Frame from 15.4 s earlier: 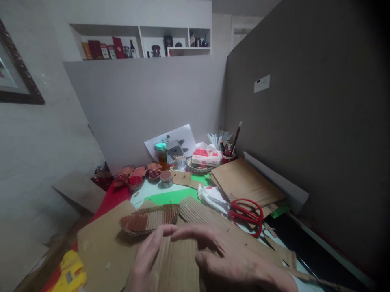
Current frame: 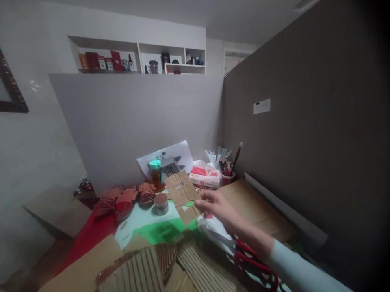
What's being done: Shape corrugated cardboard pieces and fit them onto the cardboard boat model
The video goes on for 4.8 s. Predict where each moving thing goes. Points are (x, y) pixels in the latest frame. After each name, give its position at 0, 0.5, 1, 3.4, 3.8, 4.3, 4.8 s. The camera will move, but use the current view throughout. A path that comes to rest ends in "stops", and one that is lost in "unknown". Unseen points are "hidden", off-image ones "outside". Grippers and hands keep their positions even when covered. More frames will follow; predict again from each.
plain corrugated cardboard piece: hidden hidden (171, 255) outside outside outside hidden
cardboard piece with two rectangular slots: (181, 188) (177, 227) outside outside outside outside outside

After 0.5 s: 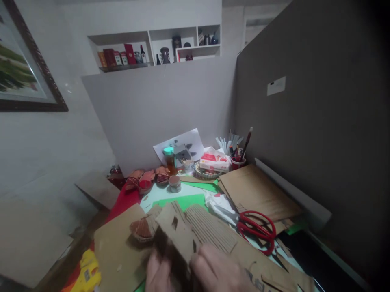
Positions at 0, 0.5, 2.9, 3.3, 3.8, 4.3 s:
plain corrugated cardboard piece: hidden (181, 216) (215, 266) (218, 268) (220, 270) hidden
cardboard piece with two rectangular slots: (186, 197) (178, 248) (200, 245) (203, 247) (203, 250) (200, 260)

